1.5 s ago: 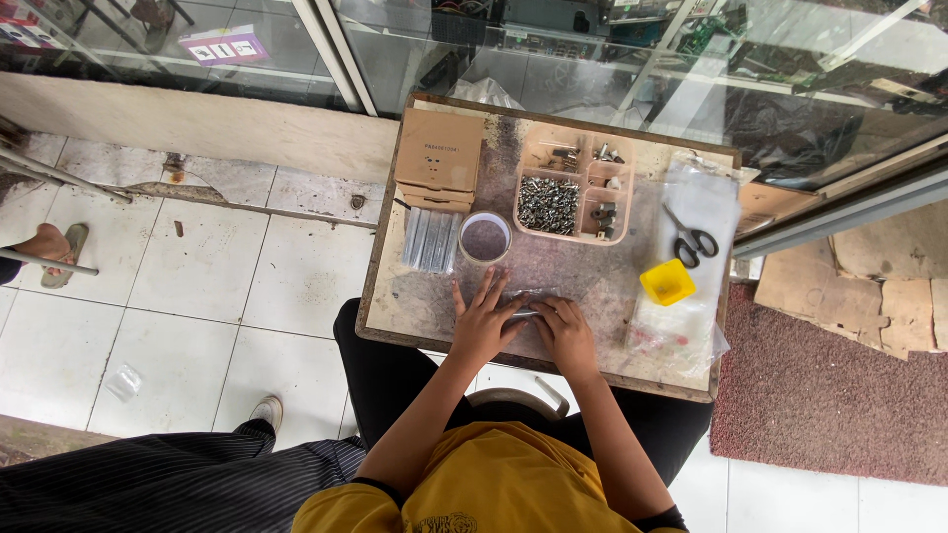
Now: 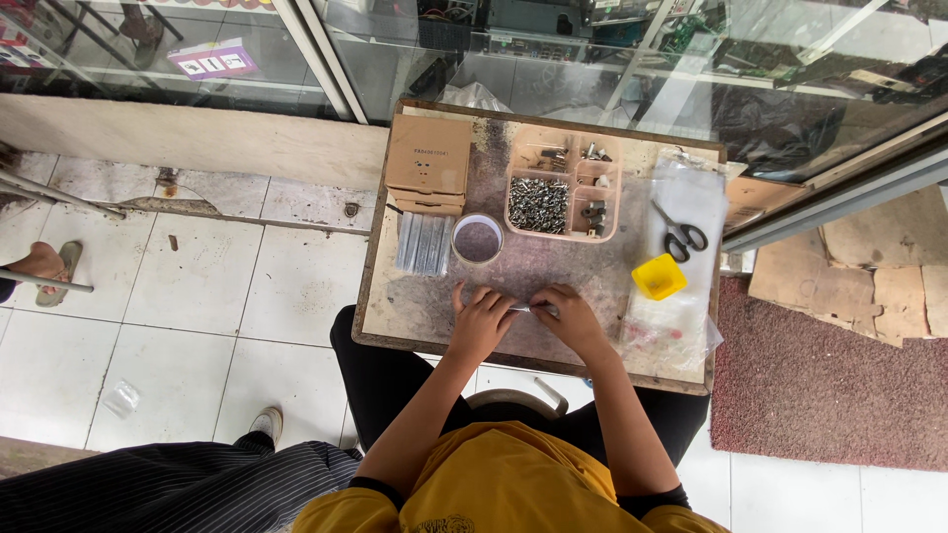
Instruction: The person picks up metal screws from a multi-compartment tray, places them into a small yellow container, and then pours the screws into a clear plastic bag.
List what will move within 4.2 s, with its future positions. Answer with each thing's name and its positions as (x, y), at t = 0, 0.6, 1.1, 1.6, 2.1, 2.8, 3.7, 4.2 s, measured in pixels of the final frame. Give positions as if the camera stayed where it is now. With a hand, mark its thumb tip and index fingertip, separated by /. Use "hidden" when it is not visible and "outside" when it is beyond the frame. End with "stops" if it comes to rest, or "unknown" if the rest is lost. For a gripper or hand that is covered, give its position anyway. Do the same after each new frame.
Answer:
roll of clear tape: (477, 240) (477, 240) (477, 240) (477, 240) (477, 240) (485, 255) (499, 284) (487, 283)
left hand: (518, 311)/(515, 302) (518, 312)/(517, 308) (514, 307)/(515, 303) (506, 301)/(509, 291) (475, 270)/(481, 258) (484, 281)/(487, 273) (505, 312)/(500, 302) (495, 307)/(488, 296)
right hand: (535, 308)/(531, 303) (535, 308)/(533, 306) (538, 292)/(534, 288) (541, 297)/(536, 292) (544, 304)/(539, 290) (541, 311)/(549, 282) (517, 298)/(519, 295) (513, 296)/(519, 284)

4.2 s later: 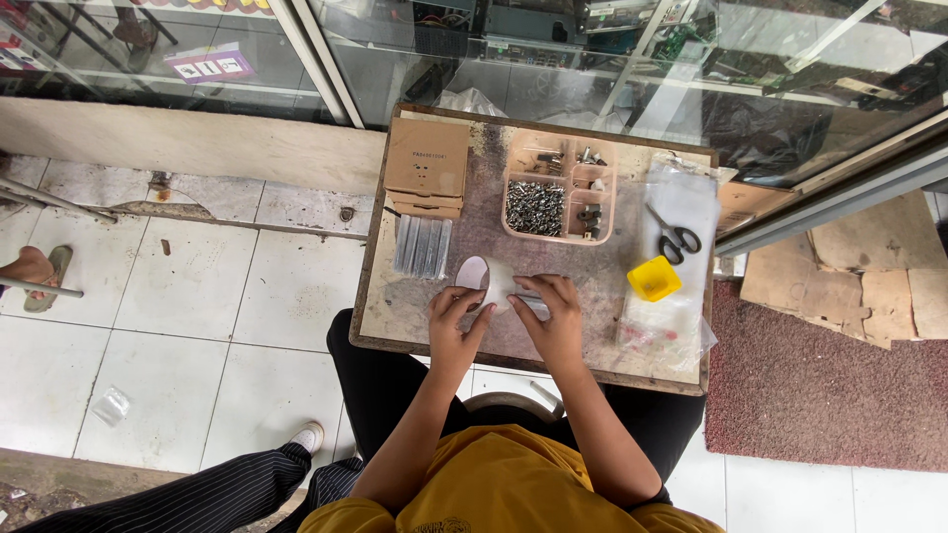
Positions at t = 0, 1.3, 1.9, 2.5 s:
roll of clear tape: (484, 283) (507, 289) (503, 314) (501, 334)
left hand: (493, 307)/(486, 296) (509, 313)/(505, 305) (517, 319)/(504, 306) (512, 339)/(508, 314)
right hand: (511, 295)/(516, 284) (521, 322)/(525, 324) (522, 312)/(528, 313) (509, 323)/(516, 325)

